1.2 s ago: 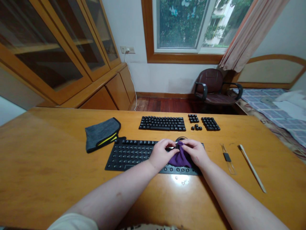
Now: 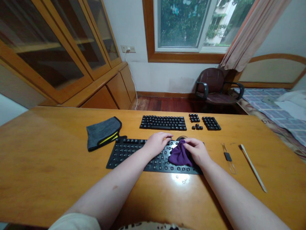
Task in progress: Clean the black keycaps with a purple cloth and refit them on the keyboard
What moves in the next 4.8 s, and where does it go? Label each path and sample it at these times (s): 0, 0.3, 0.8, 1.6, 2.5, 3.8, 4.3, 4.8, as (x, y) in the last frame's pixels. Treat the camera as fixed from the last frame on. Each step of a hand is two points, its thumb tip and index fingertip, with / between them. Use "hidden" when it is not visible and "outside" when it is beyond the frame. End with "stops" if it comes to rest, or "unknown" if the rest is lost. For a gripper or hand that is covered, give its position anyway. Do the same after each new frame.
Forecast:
purple cloth: (180, 155) (180, 154) (180, 154) (180, 154) (192, 159) (191, 158) (194, 157) (185, 155)
black keyboard base: (155, 158) (155, 158) (155, 158) (155, 158) (155, 158) (155, 158) (156, 156) (148, 158)
black keycap: (191, 114) (191, 114) (191, 114) (191, 114) (191, 114) (192, 112) (175, 138) (164, 138)
left hand: (170, 138)/(173, 136) (172, 142)/(177, 140) (173, 144)/(178, 142) (174, 147)/(176, 146) (179, 125)/(179, 125) (190, 113)/(191, 112) (173, 141)/(175, 138) (163, 139)/(167, 137)
right hand: (183, 144)/(182, 143) (183, 145)/(182, 143) (183, 144)/(182, 144) (183, 144)/(182, 144) (190, 143)/(190, 144) (189, 142)/(188, 143) (195, 141)/(194, 142) (187, 141)/(186, 141)

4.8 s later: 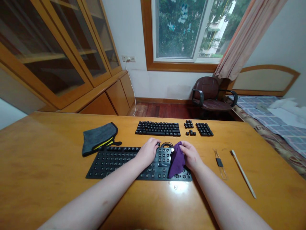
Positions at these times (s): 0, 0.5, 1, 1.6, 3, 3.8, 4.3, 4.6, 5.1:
black keycap: (158, 144) (171, 146) (171, 147) stops
left hand: (157, 145)/(162, 143) (168, 148)/(174, 144) (170, 148)/(173, 146) (169, 148)/(171, 147) (171, 151)/(172, 149) (171, 149)/(173, 148) stops
right hand: (180, 147)/(178, 147) (176, 148)/(174, 145) (179, 148)/(176, 145) (178, 149)/(176, 146) (174, 152)/(173, 150) (176, 148)/(175, 147) stops

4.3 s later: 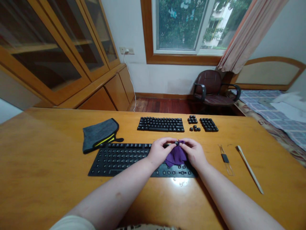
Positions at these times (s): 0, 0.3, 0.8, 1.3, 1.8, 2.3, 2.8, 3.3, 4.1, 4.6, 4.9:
black keycap: (177, 143) (177, 143) (177, 144) (178, 146) (178, 145) (177, 144) (178, 146) (178, 146) (176, 143) (170, 136) (165, 142)
left hand: (175, 145)/(176, 141) (175, 145)/(175, 141) (175, 146)/(176, 142) (175, 147)/(176, 144) (176, 146)/(176, 144) (176, 146)/(175, 143) (175, 149)/(178, 146) (175, 149)/(179, 146) (174, 144)/(177, 142) (170, 138)/(171, 135) (165, 143)/(169, 142)

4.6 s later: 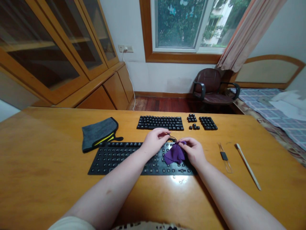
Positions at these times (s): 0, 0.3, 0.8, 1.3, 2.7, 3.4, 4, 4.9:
purple cloth: (175, 154) (176, 154) (175, 154) (175, 154) (175, 154) (177, 156) (177, 155) (184, 156)
black keycap: (170, 135) (165, 140) (163, 143) (162, 143) hidden hidden hidden hidden
black keycap: (190, 115) (190, 115) (190, 115) (190, 115) (190, 115) (190, 115) (190, 115) (173, 136)
left hand: (169, 136)/(171, 134) (165, 141)/(168, 141) (165, 143)/(168, 142) (164, 145)/(169, 143) (164, 144)/(165, 143) (184, 113)/(184, 114) (192, 115)/(191, 116) (170, 137)/(175, 135)
right hand: (179, 144)/(180, 143) (180, 144)/(180, 143) (179, 144)/(180, 143) (179, 144)/(179, 143) (179, 145)/(179, 143) (182, 143)/(183, 142) (184, 143)/(184, 143) (191, 139)/(185, 138)

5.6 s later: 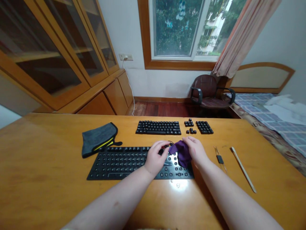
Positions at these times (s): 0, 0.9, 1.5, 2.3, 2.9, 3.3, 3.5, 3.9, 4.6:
purple cloth: (182, 153) (176, 161) stops
black keycap: (166, 146) (173, 150) stops
left hand: (167, 149)/(170, 144) (172, 153)/(174, 148) (174, 154)/(174, 149) (173, 153)/(174, 151) (173, 153)/(176, 147) (173, 152)/(174, 147) stops
right hand: (182, 138)/(187, 146) (176, 154)/(176, 150) (177, 155)/(176, 152) (178, 151)/(177, 151) (178, 152)/(177, 151) (178, 151)/(177, 150) (178, 151)/(177, 150) (177, 155)/(175, 151) (178, 154)/(176, 152)

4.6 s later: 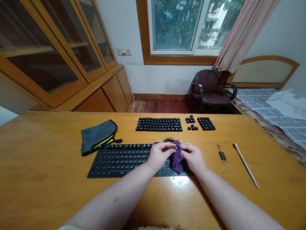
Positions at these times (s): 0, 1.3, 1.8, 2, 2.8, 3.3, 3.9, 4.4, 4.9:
purple cloth: (177, 158) (179, 158) (180, 157) (180, 156) (180, 154) stops
black keycap: (176, 148) (176, 149) (175, 146) (175, 145) (173, 141) (167, 140) (167, 142) (165, 144) (164, 145)
left hand: (175, 150)/(176, 146) (174, 152)/(178, 147) (175, 152)/(178, 148) (175, 150)/(178, 148) (171, 145)/(173, 140) (167, 140)/(170, 138) (167, 143)/(170, 142) (168, 146)/(170, 144) (167, 148)/(170, 146)
right hand: (179, 151)/(178, 149) (179, 150)/(179, 150) (180, 149)/(178, 150) (182, 148)/(179, 147) (184, 148)/(181, 146) (189, 145)/(186, 143) stops

